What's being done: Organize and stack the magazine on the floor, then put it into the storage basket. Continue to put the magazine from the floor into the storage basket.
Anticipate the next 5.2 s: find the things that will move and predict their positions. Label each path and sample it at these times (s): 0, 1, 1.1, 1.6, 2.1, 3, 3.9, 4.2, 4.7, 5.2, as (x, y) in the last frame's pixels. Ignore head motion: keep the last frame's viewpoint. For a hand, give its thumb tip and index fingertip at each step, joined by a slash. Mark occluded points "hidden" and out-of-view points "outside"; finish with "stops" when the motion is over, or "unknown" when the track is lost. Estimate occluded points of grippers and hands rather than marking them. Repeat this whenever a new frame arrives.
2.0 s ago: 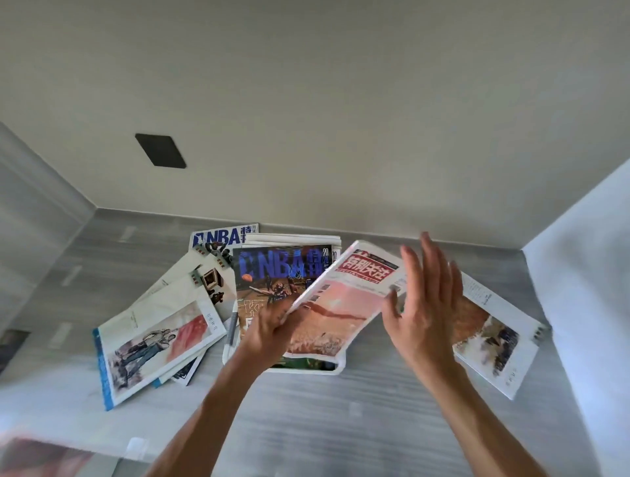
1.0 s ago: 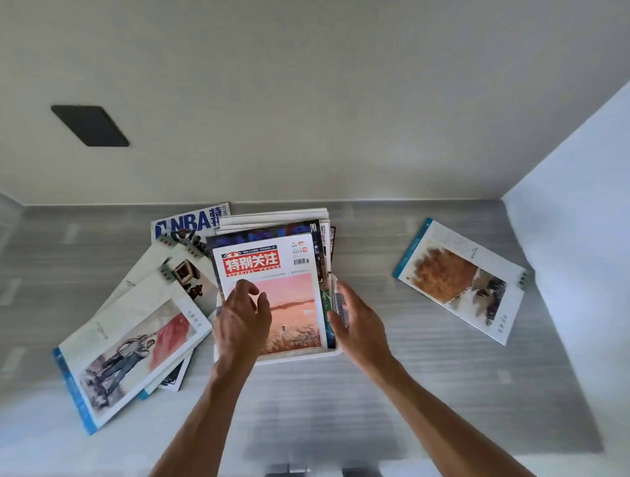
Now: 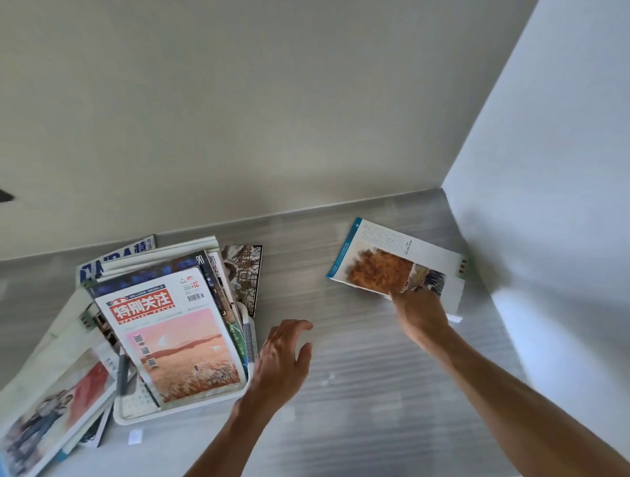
white magazine with autumn forest cover: (398, 268) (174, 289) (170, 294) (203, 326) (301, 304) (323, 318) stops
white plastic storage basket: (185, 405) (185, 405) (185, 405) (184, 403) (283, 384) (288, 388) stops
magazine with girl and reaching hands cover: (241, 275) (241, 275) (241, 275) (241, 275) (241, 275) (251, 277) (280, 277) (221, 272) (262, 277) (297, 314)
stack of assorted magazines: (157, 266) hidden hidden (181, 250) (295, 222) (293, 228) stops
left hand: (306, 344)/(311, 324) (74, 341)/(78, 317) (79, 345)/(84, 334) (127, 404)/(137, 375) (215, 375)/(228, 348) (151, 314)/(155, 298) (214, 295)/(203, 282) (150, 310)/(150, 315) (169, 337)/(171, 322) (226, 334)/(231, 321)
right hand: (407, 303)/(396, 293) (191, 307)/(173, 304) (185, 314)/(179, 312) (245, 377)/(245, 362) (340, 377)/(340, 357) (229, 374)/(216, 364) (204, 379)/(205, 364) (199, 378)/(209, 343) (258, 324)/(256, 312) (319, 350)/(317, 331)

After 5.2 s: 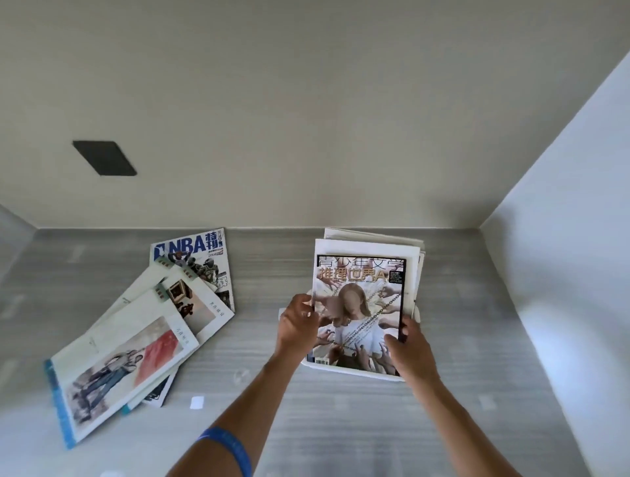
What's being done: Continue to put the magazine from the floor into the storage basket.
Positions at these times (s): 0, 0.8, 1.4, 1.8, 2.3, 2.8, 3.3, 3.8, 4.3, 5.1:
magazine with girl and reaching hands cover: (357, 313) (377, 363) stops
white magazine with purple night scene cover: (123, 364) (138, 354) (180, 380) (253, 350) (327, 368) (373, 285) (365, 302) (400, 291) stops
white magazine with green landscape cover: (192, 305) (192, 305) (192, 305) (192, 305) (192, 305) (192, 305) (192, 305) (170, 331) (188, 350) (330, 299)
left hand: (312, 313)/(319, 303) (117, 366)/(118, 350) (127, 365)/(122, 362) (204, 398)/(216, 372) (267, 371)/(276, 354) (324, 293)/(339, 277) (299, 305)/(303, 300) (145, 335)/(147, 320) (141, 350)/(130, 331) (294, 333)/(283, 304)
right hand: (389, 340)/(387, 324) (228, 402)/(222, 375) (212, 418)/(211, 396) (201, 356)/(210, 347) (347, 382)/(344, 363) (416, 307)/(407, 291) (399, 320)/(399, 301) (243, 369)/(232, 358) (236, 391)/(222, 380) (363, 331)/(353, 312)

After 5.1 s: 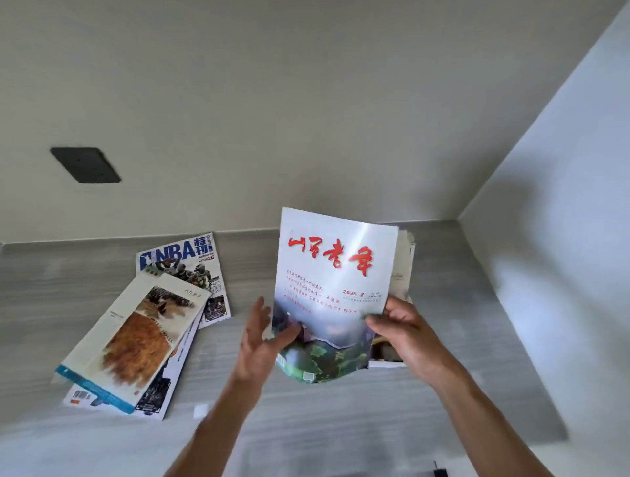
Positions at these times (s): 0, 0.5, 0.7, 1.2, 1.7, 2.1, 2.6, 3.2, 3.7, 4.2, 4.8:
white magazine with green landscape cover: (330, 295) (365, 286) (362, 288) (363, 295) (364, 294) (364, 294) (364, 294) (364, 294) (364, 294) hidden hidden
white magazine with autumn forest cover: (133, 339) (133, 339) (133, 339) (133, 339) (133, 339) (142, 334) (145, 333) (263, 311) (370, 277) (359, 299) (363, 296)
dark blue NBA magazine: (153, 388) (153, 388) (153, 388) (153, 388) (153, 388) (153, 388) (153, 388) (153, 388) (153, 388) (153, 388) (154, 346)
left hand: (301, 330)/(286, 303) (315, 292)/(325, 280) (309, 289)/(319, 278) (316, 288)/(323, 264) (309, 317)/(301, 302) (154, 384)/(155, 364) (134, 378)/(132, 348) (174, 359)/(184, 354) (320, 298)/(324, 299) (320, 324)/(319, 292) (178, 361)/(183, 339)
right hand: (369, 321)/(358, 305) (409, 294)/(406, 281) (405, 298)/(402, 285) (401, 308)/(407, 290) (373, 316)/(379, 287) (273, 363)/(259, 353) (246, 387)/(228, 381) (276, 341)/(278, 313) (403, 288)/(402, 286) (396, 321)/(397, 306) (275, 343)/(272, 327)

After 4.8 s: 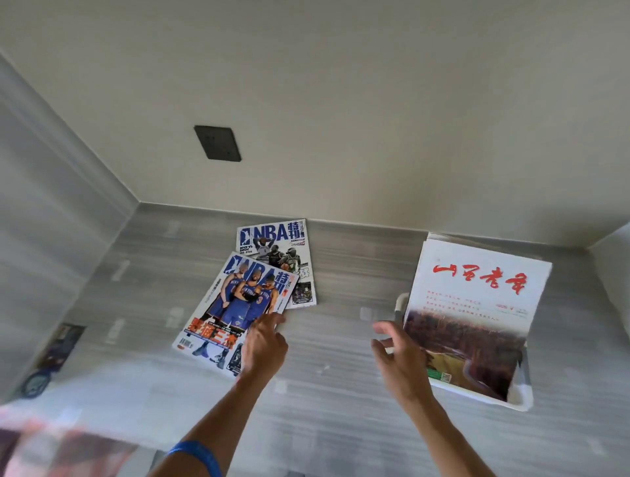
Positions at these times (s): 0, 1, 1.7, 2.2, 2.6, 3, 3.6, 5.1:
dark blue NBA magazine: (236, 313) (304, 315) (490, 323) (463, 317) (468, 316) (468, 316) (468, 316) hidden
white NBA magazine: (278, 258) (278, 258) (278, 258) (278, 258) (278, 258) (278, 258) (282, 266) (458, 316)
left hand: (273, 336)/(278, 317) (241, 344)/(253, 335) (440, 334)/(446, 323) (412, 307)/(423, 299) (341, 320)/(348, 307) (266, 310)/(245, 302) (258, 293)/(257, 283) (425, 321)/(414, 313)
right hand: (370, 344)/(368, 327) (334, 349)/(344, 317) (545, 346)/(553, 330) (518, 328)/(514, 315) (424, 341)/(425, 330) (342, 364)/(338, 358) (335, 379)/(331, 374) (522, 340)/(525, 314)

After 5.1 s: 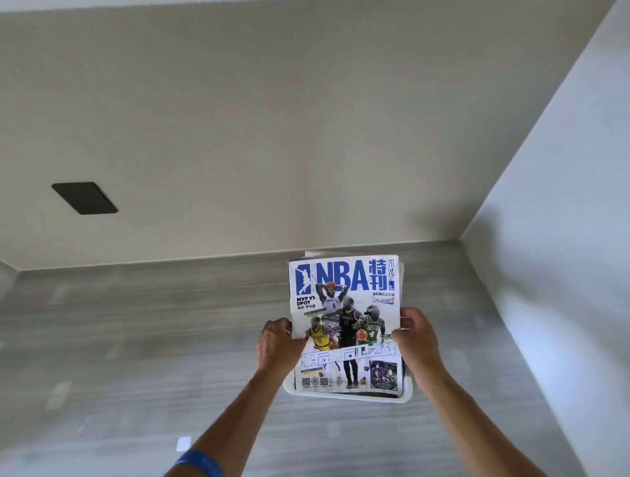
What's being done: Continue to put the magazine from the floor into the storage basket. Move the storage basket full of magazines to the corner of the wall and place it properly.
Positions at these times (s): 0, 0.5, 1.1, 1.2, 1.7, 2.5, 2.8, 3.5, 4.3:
white plastic storage basket: (348, 396) (348, 396) (348, 396) (348, 396) (348, 396) (315, 423) (236, 434) (59, 451) outside
white NBA magazine: (346, 325) (345, 337) (342, 396) (342, 396) (334, 391) (310, 398) (226, 411) (48, 436) outside
stack of assorted magazines: (345, 255) (347, 323) (343, 368) (345, 368) (339, 349) (310, 356) (224, 374) (36, 395) outside
left hand: (307, 338)/(297, 332) (329, 324)/(317, 311) (307, 413)/(286, 347) (310, 413)/(290, 355) (291, 432)/(267, 406) (288, 466)/(286, 446) outside/(217, 460) outside outside
right hand: (391, 336)/(389, 312) (369, 338)/(383, 320) (368, 411)/(371, 382) (366, 411)/(368, 383) (370, 382)/(369, 314) (312, 386)/(291, 336) (216, 404)/(182, 361) outside outside

